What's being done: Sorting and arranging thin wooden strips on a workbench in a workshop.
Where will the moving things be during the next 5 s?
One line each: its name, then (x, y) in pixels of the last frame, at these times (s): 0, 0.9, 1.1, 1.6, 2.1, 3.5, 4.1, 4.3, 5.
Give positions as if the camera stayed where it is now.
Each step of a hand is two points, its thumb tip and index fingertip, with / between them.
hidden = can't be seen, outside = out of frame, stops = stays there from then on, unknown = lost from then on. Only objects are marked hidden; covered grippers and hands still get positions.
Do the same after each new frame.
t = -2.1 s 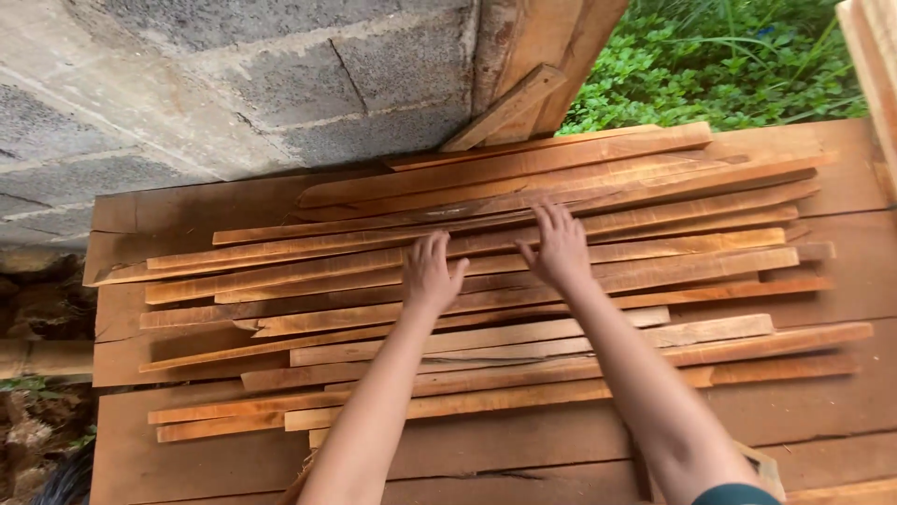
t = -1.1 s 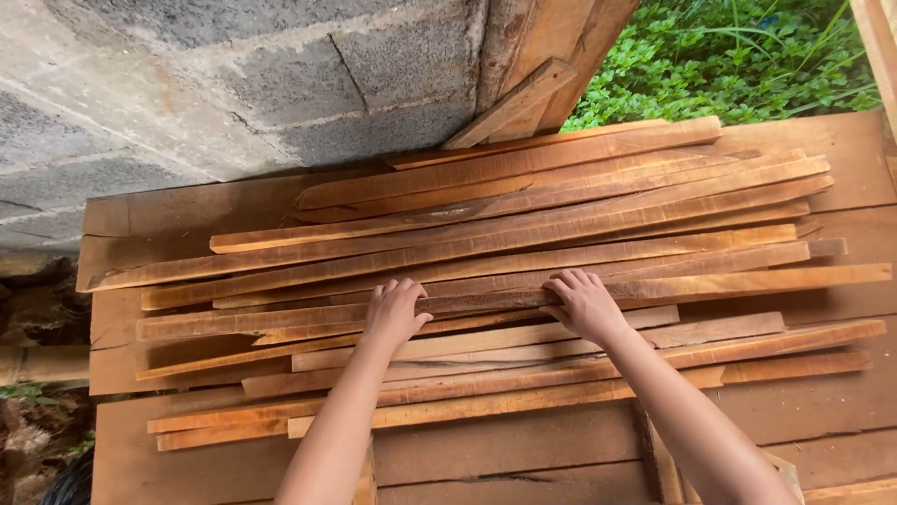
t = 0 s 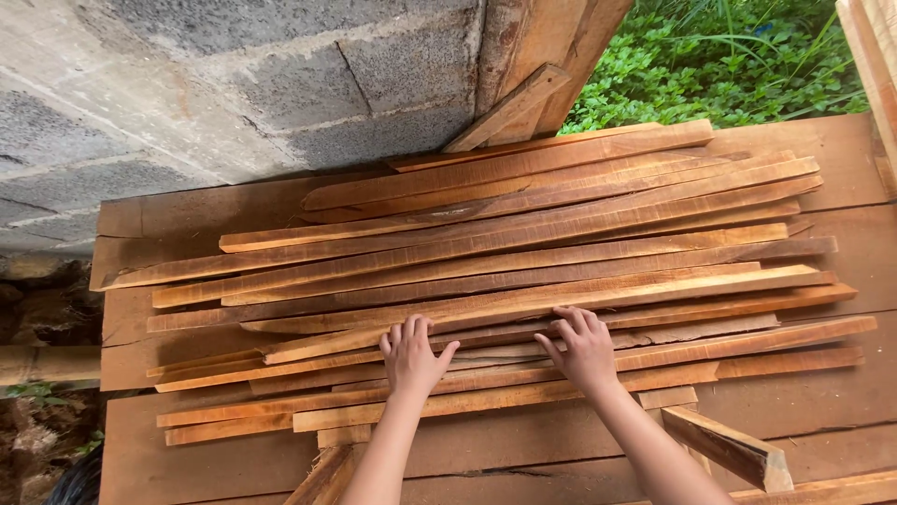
wooden strip with dark knot: (479, 209) (484, 206) (485, 213) (522, 242) (511, 371) outside outside outside outside
long pointed wooden strip: (455, 231) (455, 231) (464, 234) (471, 265) (470, 232) stops
left hand: (452, 345)/(432, 326) (424, 236)/(403, 218) (422, 237)/(404, 225) (421, 276)/(408, 258) (437, 405)/(434, 370) outside outside outside outside/(448, 503)
right hand: (541, 335)/(552, 329) (531, 217)/(550, 196) (530, 224)/(552, 197) (543, 259)/(555, 233) (554, 390)/(558, 355) outside outside outside outside

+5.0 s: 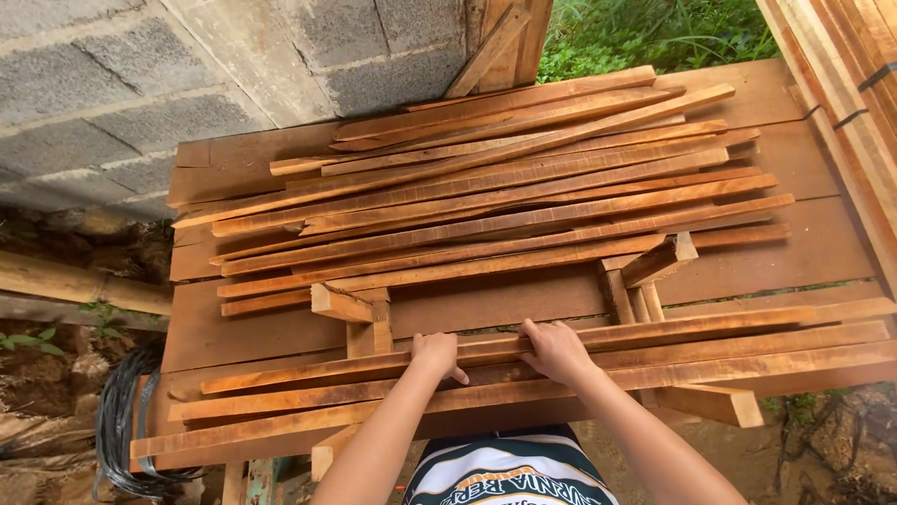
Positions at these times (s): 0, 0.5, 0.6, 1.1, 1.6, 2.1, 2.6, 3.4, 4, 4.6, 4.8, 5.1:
wooden strip with dark knot: (505, 348) (512, 349) (515, 351) (519, 352) (518, 353) (517, 349) (517, 347) (519, 351) (515, 351) (516, 353) (519, 359) (525, 386)
left hand: (468, 387)/(451, 348) (466, 385)/(452, 348) (468, 388)/(453, 350) (464, 381)/(453, 349) (467, 381)/(456, 353) (473, 385)/(455, 347) (478, 402)/(458, 344) (482, 390)/(462, 352) (480, 389)/(461, 353) (478, 388)/(461, 354) (471, 386)/(463, 359) (486, 417)/(479, 384)
right hand: (524, 359)/(526, 336) (510, 363)/(511, 340) (510, 362)/(511, 340) (510, 363)/(513, 343) (510, 363)/(512, 343) (509, 360)/(516, 343) (497, 344)/(523, 346) (511, 363)/(516, 342) (502, 359)/(512, 345) (511, 369)/(515, 345) (517, 378)/(517, 351) (528, 403)/(525, 375)

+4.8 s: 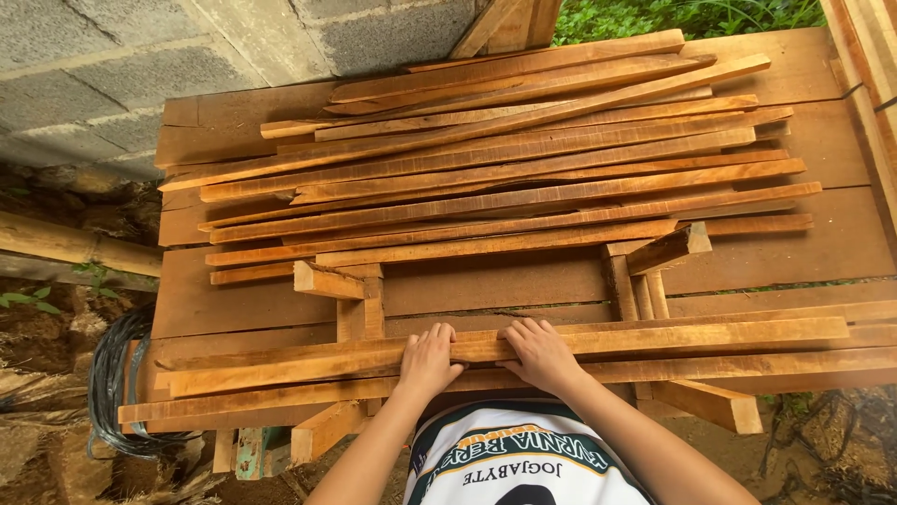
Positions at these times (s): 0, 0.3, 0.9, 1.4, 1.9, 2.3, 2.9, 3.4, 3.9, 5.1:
wooden strip with dark knot: (507, 345) (513, 372) (516, 375) (511, 324) (508, 335) (505, 381) (510, 382) stops
long orange wooden strip: (512, 379) (512, 379) (507, 375) (504, 342) (506, 325) (500, 318) (500, 318) (500, 318) (511, 320) (508, 335)
left hand: (457, 369)/(450, 342) (471, 401)/(466, 368) (464, 397)/(462, 365) (449, 342)/(454, 322) (457, 353)/(459, 328) (464, 396)/(459, 373) (472, 402)/(453, 349) (469, 403)/(452, 355) (479, 401)/(454, 356) (461, 349)/(439, 333)
right hand: (504, 365)/(506, 337) (514, 390)/(513, 362) (522, 393)/(517, 359) (508, 349)/(512, 320) (521, 352)/(518, 321) (511, 395)/(507, 370) (510, 382)/(521, 339) (513, 401)/(522, 353) (505, 322)/(522, 319) (524, 345)/(537, 321)

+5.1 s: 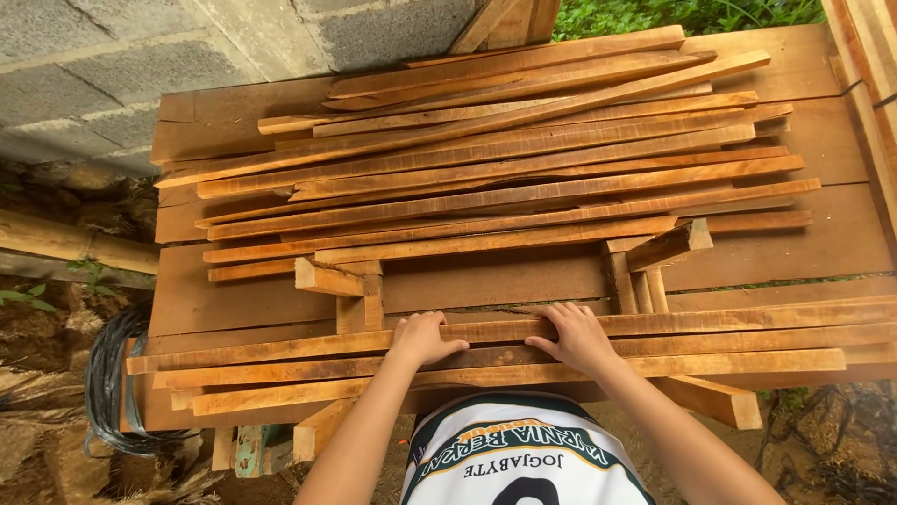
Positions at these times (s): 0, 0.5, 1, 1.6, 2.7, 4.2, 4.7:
wooden strip with dark knot: (519, 373) (519, 373) (519, 373) (519, 373) (519, 373) (512, 321) (511, 316)
long orange wooden strip: (512, 331) (511, 331) (514, 332) (521, 333) (517, 333) (514, 285) (512, 280)
dark-stained wooden strip: (516, 355) (516, 355) (516, 355) (516, 355) (516, 355) (513, 304) (512, 299)
pale wooden strip: (532, 376) (532, 376) (532, 376) (532, 376) (532, 376) (529, 322) (528, 316)
left hand: (465, 346)/(442, 330) (456, 360)/(441, 332) (463, 364)/(444, 330) (496, 386)/(459, 319) (440, 357)/(438, 348) (417, 318)/(418, 333) (462, 346)/(428, 295)
right hand: (528, 341)/(540, 317) (536, 342)/(538, 319) (508, 344)/(514, 321) (488, 315)/(523, 333) (608, 365)/(591, 382) (589, 297)/(568, 312) (546, 329)/(571, 291)

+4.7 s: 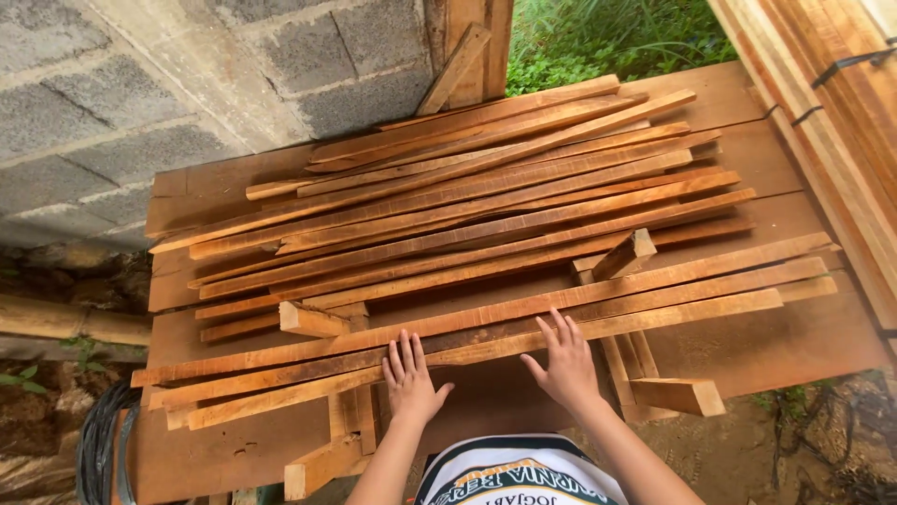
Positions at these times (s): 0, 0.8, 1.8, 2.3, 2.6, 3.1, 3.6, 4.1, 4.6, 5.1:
wooden strip with dark knot: (491, 349) (496, 355) (585, 335) (604, 331) (573, 336) (596, 334) (606, 317) stops
long orange wooden strip: (488, 314) (483, 316) (525, 306) (527, 309) (500, 312) (499, 313) (538, 304) (519, 305) stops
dark-stained wooden strip: (489, 332) (494, 343) (618, 314) (652, 307) (693, 297) (735, 290) (761, 247) stops
tan wooden strip with angled end: (499, 318) (492, 321) hidden hidden hidden hidden hidden (570, 298) (570, 298) (548, 299)
pale wooden strip: (507, 348) (505, 348) (552, 338) (551, 341) (532, 346) stops
left hand: (448, 385)/(411, 337) (453, 393)/(413, 337) (601, 331)/(549, 299) (582, 344)/(542, 300) (576, 345)/(540, 300) (584, 351)/(546, 297) (578, 347)/(536, 299) (580, 346)/(549, 289) (588, 342)/(559, 287) (604, 342)/(582, 278)
right hand: (524, 358)/(542, 318) (518, 379)/(540, 317) (704, 321)/(713, 293) (731, 322)/(732, 298) (798, 277)/(817, 259) (780, 285)/(767, 284) (807, 248)/(806, 240) (783, 251)/(773, 245) (812, 248)/(804, 249) (764, 252)/(764, 256)

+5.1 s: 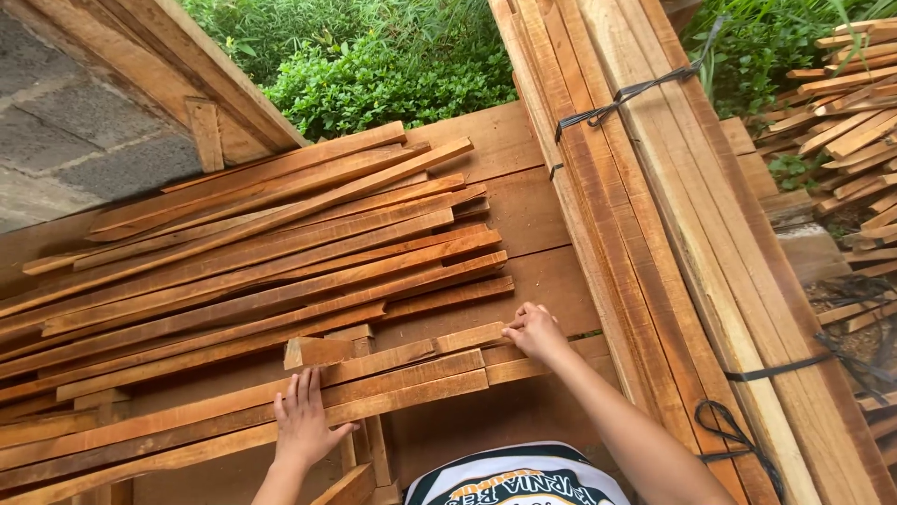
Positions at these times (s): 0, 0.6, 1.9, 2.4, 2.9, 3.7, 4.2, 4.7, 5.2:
wooden strip with dark knot: (241, 439) (241, 439) (241, 439) (224, 454) (256, 446) (199, 461) stops
long orange wooden strip: (210, 408) (193, 421) stops
tan wooden strip with angled end: (273, 394) (260, 406) stops
pale wooden strip: (286, 431) (287, 433) (255, 447) (292, 436) (297, 438) (258, 445) stops
right hand: (503, 331)/(511, 332) (534, 347)/(539, 347) (458, 405)/(465, 402) (520, 387)/(513, 379) (585, 359)/(579, 344) (518, 375)/(527, 344) (543, 317)/(513, 318) (529, 314)/(498, 327) (518, 312)/(494, 330)

